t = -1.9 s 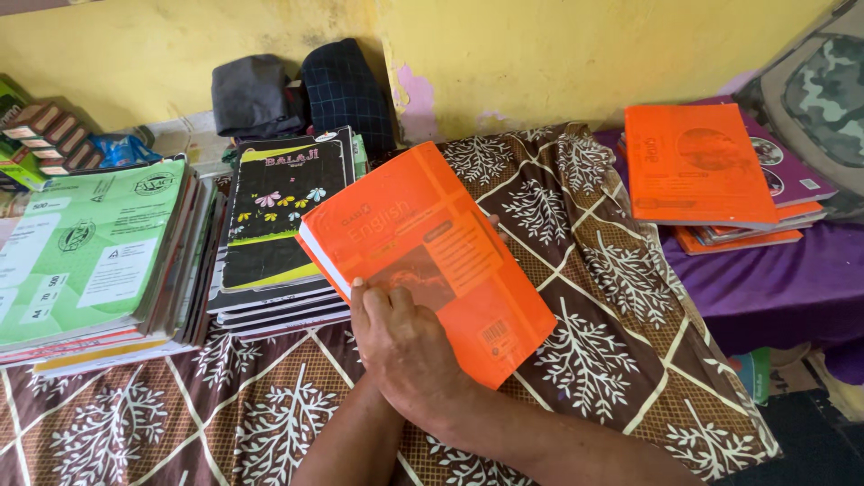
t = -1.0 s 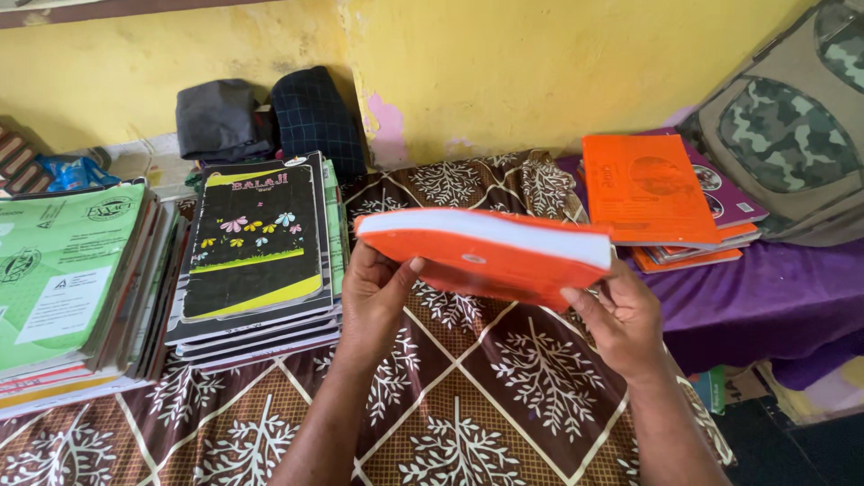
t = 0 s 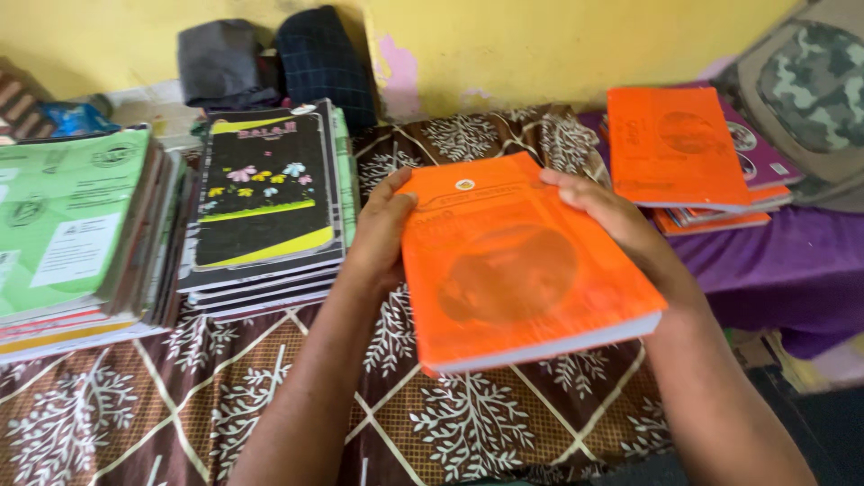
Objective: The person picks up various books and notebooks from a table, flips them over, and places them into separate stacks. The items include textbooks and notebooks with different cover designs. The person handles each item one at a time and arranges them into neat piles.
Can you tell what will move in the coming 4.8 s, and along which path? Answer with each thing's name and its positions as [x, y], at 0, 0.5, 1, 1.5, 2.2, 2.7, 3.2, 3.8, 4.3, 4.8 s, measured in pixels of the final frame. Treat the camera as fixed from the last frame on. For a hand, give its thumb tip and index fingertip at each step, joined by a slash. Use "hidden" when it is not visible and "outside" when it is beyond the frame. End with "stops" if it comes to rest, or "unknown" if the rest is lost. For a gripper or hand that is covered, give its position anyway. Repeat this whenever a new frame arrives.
orange English study material book: [510, 261] [500, 204] [381, 192] [137, 192] [106, 208] [85, 208] [79, 184] stops
left hand: [412, 198]/[414, 172] [412, 223]/[392, 176] [258, 210]/[244, 165] outside outside outside outside outside outside [6, 209]/outside
right hand: [573, 198]/[545, 181] [563, 192]/[559, 128] [417, 209]/[407, 141] [121, 182]/[99, 126] [100, 213]/[107, 158] [66, 220]/[99, 159] [28, 235]/[83, 180] [52, 239]/[94, 192] [50, 243]/[94, 188] [144, 229]/[146, 174]

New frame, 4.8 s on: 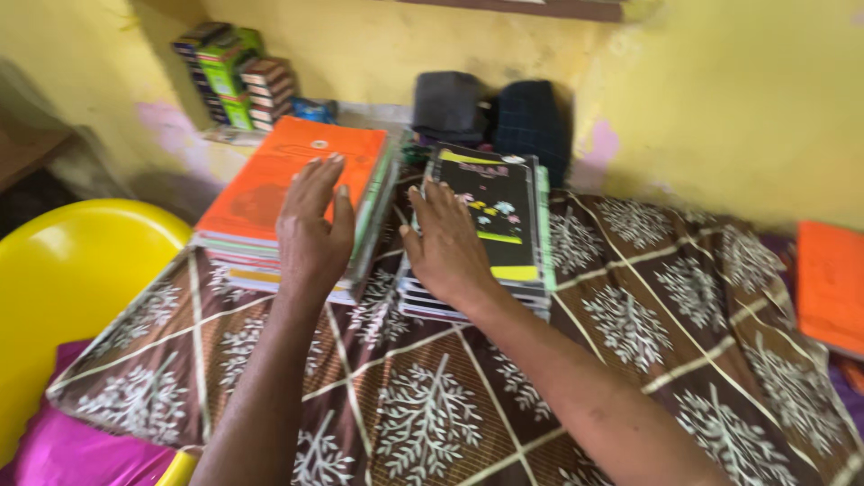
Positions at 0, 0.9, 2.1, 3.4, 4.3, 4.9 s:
orange Telugu textbook: [833, 286] outside outside [713, 267] [808, 254] [759, 282]
left hand: [342, 189]/[339, 159] [793, 329]/[794, 312] [734, 261]/[737, 272] [611, 274]/[610, 269] [744, 332]/[711, 262] [631, 274]/[643, 286]
right hand: [403, 229]/[417, 188] [818, 345]/[845, 316] [768, 302]/[781, 289] [728, 308]/[728, 288] [760, 310]/[769, 297] [615, 343]/[637, 297]

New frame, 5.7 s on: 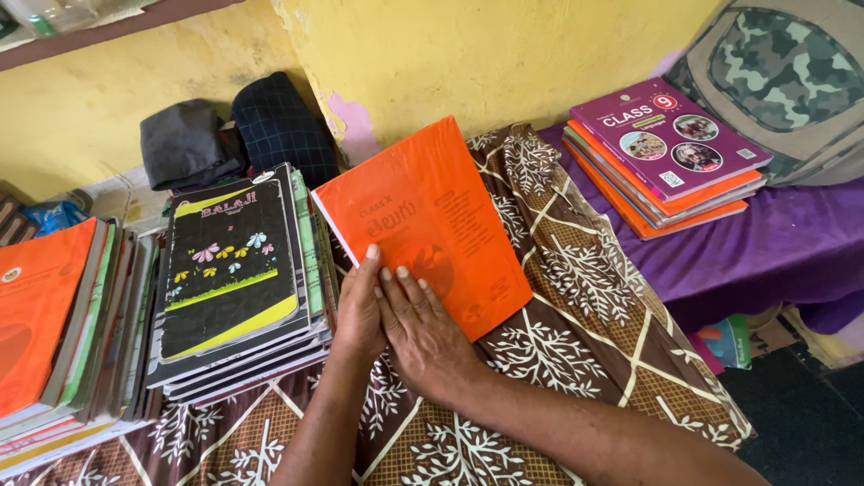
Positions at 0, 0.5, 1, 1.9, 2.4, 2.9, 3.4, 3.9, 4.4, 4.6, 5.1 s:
orange Telugu textbook: [425, 232] [393, 211] [381, 206] [458, 234] [449, 219] [463, 248] [455, 202] [457, 267] [462, 268] [466, 259] [448, 213]
left hand: [368, 249]/[401, 252] [376, 249]/[394, 245] [417, 251]/[395, 221] [382, 252]/[392, 230] [343, 241]/[378, 235] [365, 256]/[386, 249] [397, 267]/[389, 225] [378, 257]/[388, 234] [383, 261]/[387, 235] [389, 253]/[376, 230] [390, 251]/[390, 242]
right hand: [399, 337]/[383, 283] [422, 280]/[399, 249] [477, 247]/[476, 227] [532, 215]/[526, 168] [568, 182]/[510, 204] [543, 221]/[524, 207] [518, 234]/[509, 213] [507, 260]/[510, 229] [508, 253]/[513, 225] [517, 237]/[519, 215] [506, 232]/[504, 213]

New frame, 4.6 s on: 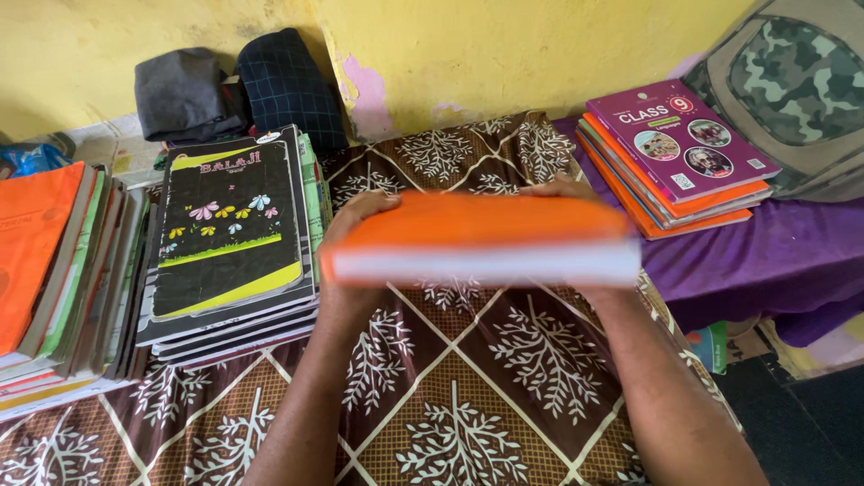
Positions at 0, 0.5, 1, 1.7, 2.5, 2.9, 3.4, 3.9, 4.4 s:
orange Telugu textbook: [479, 236] [461, 189] [465, 194] [480, 165] [293, 164] [211, 174] [220, 201] [211, 209] [204, 213]
left hand: [401, 223]/[390, 199] [399, 222]/[398, 214] [401, 223]/[399, 216] [396, 225]/[383, 211] [225, 235]/[180, 184] [158, 251]/[120, 224] [137, 261]/[132, 247] [128, 265]/[133, 255] [122, 270]/[125, 254]
right hand: [532, 218]/[536, 196] [519, 213]/[518, 194] [509, 227]/[511, 207] [512, 225]/[513, 207] [395, 192]/[382, 170] [297, 184]/[289, 172] [298, 191]/[290, 188] [285, 203]/[288, 207] [281, 211]/[287, 209]

